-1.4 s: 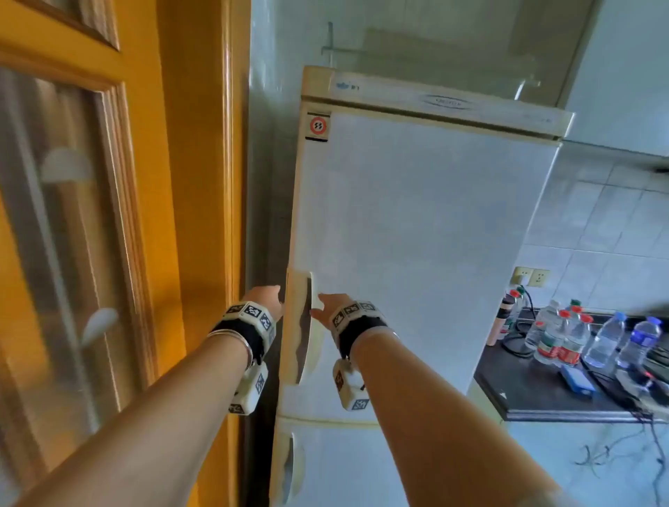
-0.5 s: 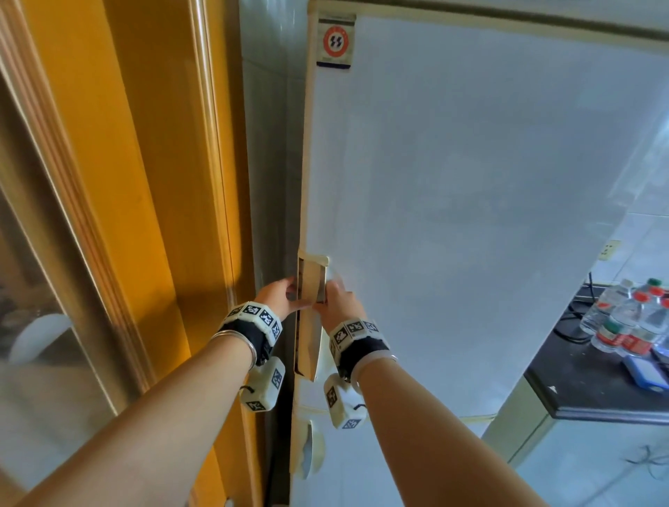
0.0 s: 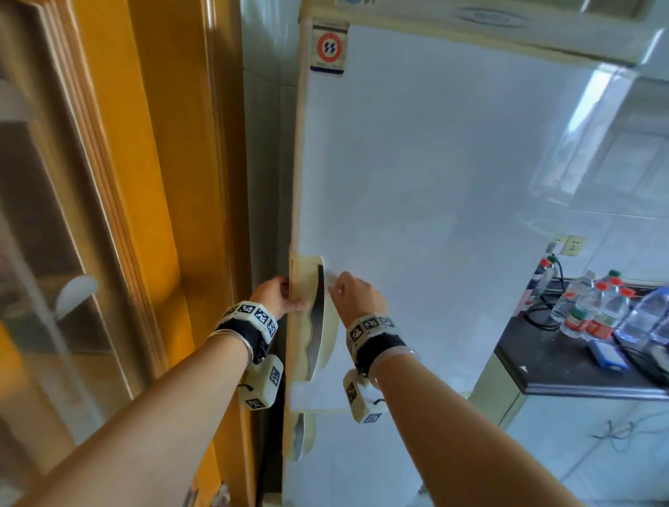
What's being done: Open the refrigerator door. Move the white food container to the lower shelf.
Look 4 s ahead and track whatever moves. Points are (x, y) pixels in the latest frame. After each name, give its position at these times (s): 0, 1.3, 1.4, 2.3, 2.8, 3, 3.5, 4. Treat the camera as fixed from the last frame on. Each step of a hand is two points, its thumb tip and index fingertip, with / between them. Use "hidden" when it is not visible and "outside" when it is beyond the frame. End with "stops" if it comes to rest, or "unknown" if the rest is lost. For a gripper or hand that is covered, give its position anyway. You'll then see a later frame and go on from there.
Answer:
upper refrigerator door: (429, 225) (605, 337) (652, 343) outside (603, 247) stops
left hand: (308, 304)/(292, 286) outside/(464, 501) outside outside (425, 480)/(419, 456) (379, 435)/(378, 421) (366, 313)/(368, 299) (370, 222)/(372, 213)
right hand: (333, 285)/(339, 294) outside outside outside outside (466, 482)/(470, 459) (405, 324)/(407, 319) (404, 224)/(402, 220)

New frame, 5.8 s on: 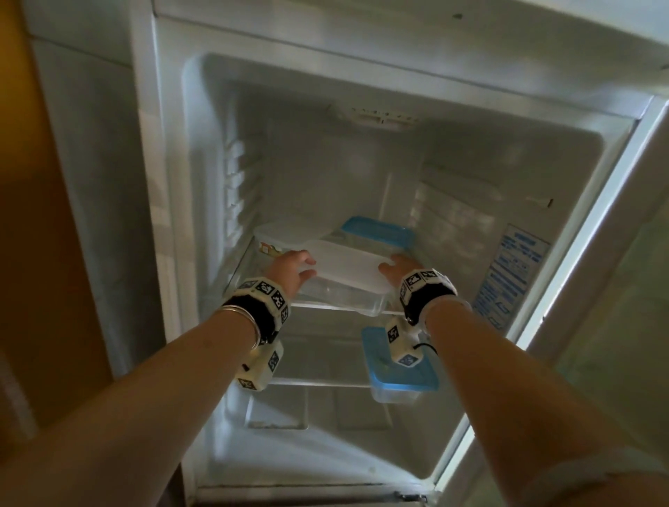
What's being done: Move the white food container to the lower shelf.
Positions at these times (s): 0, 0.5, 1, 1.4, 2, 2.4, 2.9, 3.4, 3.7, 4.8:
white food container with blue label: (343, 274) (327, 283) (322, 302) (326, 334) (299, 393) (293, 356) (282, 342) (280, 342) (278, 341) (275, 339)
left hand: (313, 270)/(310, 261) (282, 271)/(279, 267) (293, 296)/(284, 304) (289, 328)/(281, 316) (262, 390)/(254, 377) (265, 357)/(254, 349) (253, 339)/(245, 334) (260, 341)/(250, 326) (266, 341)/(255, 329) (261, 342)/(258, 330)
right hand: (379, 262)/(393, 256) (367, 279)/(373, 280) (365, 297)/(364, 303) (373, 336)/(369, 337) (343, 398)/(347, 400) (336, 360)/(336, 357) (314, 344)/(313, 343) (304, 338)/(311, 335) (303, 346)/(313, 332) (295, 349)/(307, 330)

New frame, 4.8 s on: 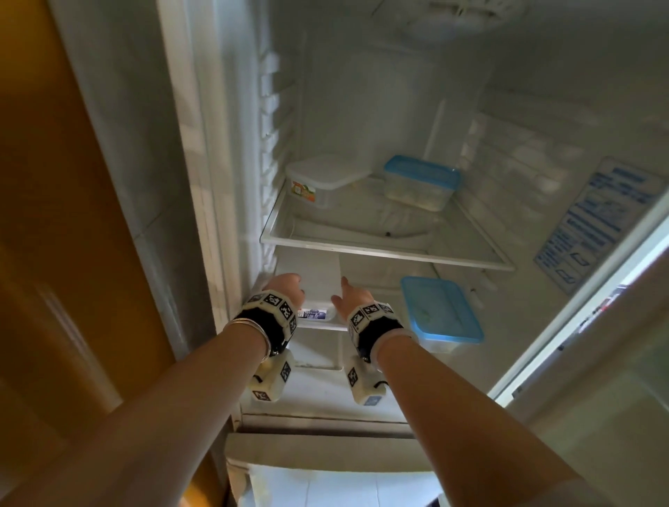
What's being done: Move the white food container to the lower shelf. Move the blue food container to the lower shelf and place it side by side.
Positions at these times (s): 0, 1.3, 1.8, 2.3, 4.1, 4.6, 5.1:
white food container with orange label: (324, 179) hidden (332, 172) (340, 194) (309, 193) stops
left hand: (299, 287)/(295, 275) (331, 178)/(326, 173) (312, 194)/(317, 177) (305, 192)/(304, 191) (407, 173)/(401, 171) unknown
right hand: (333, 296)/(344, 276) (356, 196)/(362, 193) (352, 174)/(355, 169) (356, 188)/(372, 176) (457, 181)/(456, 177) (419, 198)/(424, 188) (442, 186)/(452, 186)

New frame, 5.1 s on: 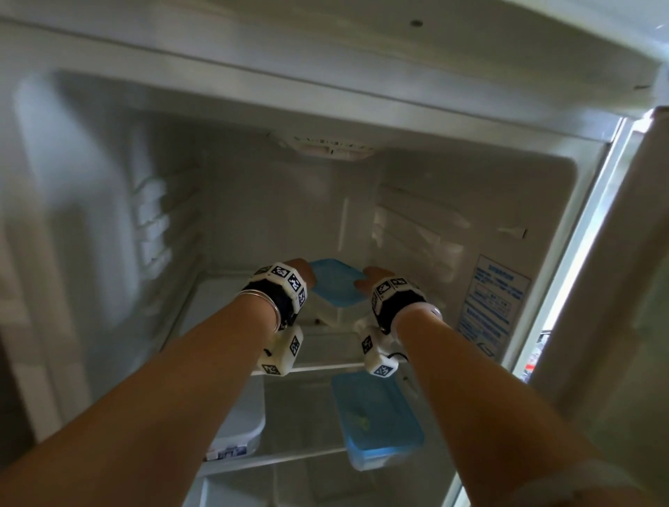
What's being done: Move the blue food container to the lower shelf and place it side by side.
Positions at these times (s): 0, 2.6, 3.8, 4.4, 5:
white food container with orange label: (214, 303) (218, 326) outside (202, 506) (193, 431)
blue-lidded food container: (338, 285) (334, 319) stops
left hand: (307, 278)/(302, 275) (197, 326)/(187, 321) outside/(172, 485) (179, 460)/(179, 438) (193, 410)/(182, 382)
right hand: (355, 281)/(365, 277) (234, 323)/(258, 302) (258, 495)/(279, 436) (264, 433)/(269, 403) (254, 392)/(260, 366)

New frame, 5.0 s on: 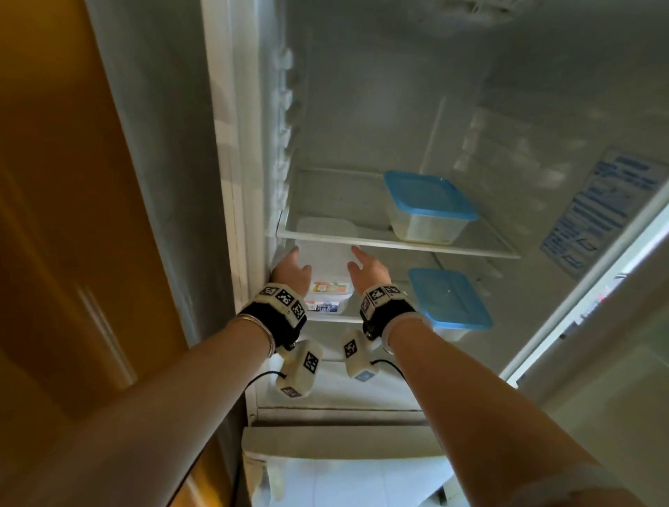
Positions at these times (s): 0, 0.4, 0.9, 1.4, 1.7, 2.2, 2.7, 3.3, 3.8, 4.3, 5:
blue-lidded food container: (429, 208) (429, 208) (429, 208) (429, 208) (429, 208) (429, 208) (427, 207) (440, 205) (444, 270) (408, 318) (390, 299)
left hand: (304, 267)/(292, 247) (306, 270)/(295, 256) (300, 272)/(296, 260) (326, 272)/(318, 254) (359, 276)/(352, 254) (395, 208)/(394, 213) (404, 198)/(392, 211) (405, 197)/(415, 214) (404, 253)/(392, 257) (373, 313)/(364, 316) (360, 293)/(360, 307)
right hand: (352, 261)/(354, 244) (339, 260)/(348, 246) (345, 262)/(353, 250) (364, 263)/(365, 255) (395, 265)/(391, 265) (462, 207)/(457, 226) (470, 196)/(471, 204) (493, 208)/(482, 214) (514, 274)/(502, 273) (466, 329)/(458, 329) (420, 295)/(429, 288)

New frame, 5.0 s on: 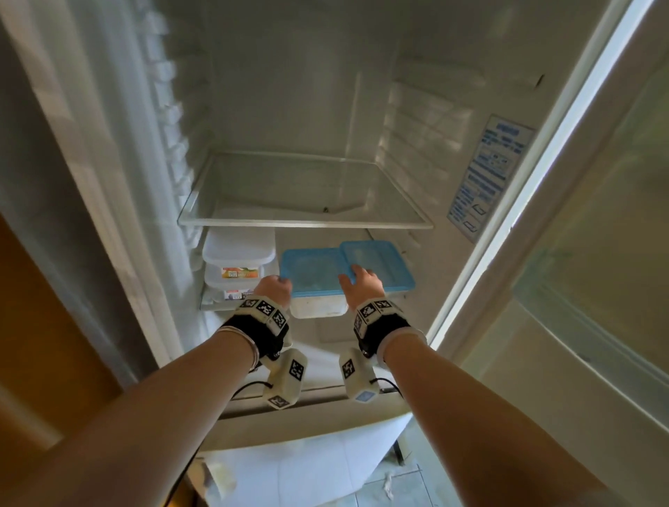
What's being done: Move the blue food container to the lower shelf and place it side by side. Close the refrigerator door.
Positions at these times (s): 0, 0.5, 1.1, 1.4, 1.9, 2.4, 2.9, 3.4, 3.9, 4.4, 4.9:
blue-lidded food container: (315, 279) (313, 278) (307, 266) (307, 262) stops
left hand: (281, 276)/(286, 290) (286, 281)/(286, 289) (280, 283)/(286, 267) (286, 274)/(288, 264) (285, 273)/(289, 267) (347, 284)/(345, 268) (356, 279)/(358, 270) (329, 268)/(334, 260) (331, 271)/(334, 272) (333, 268)/(327, 271) (315, 328)/(319, 321)
right hand: (341, 272)/(353, 265) (332, 299)/(336, 280) (324, 284)/(327, 271) (322, 279)/(324, 269) (327, 282)/(322, 271) (378, 290)/(374, 274) (382, 283)/(377, 269) (379, 280)/(370, 268) (380, 277)/(374, 278) (374, 276)/(374, 268) (370, 335)/(370, 331)

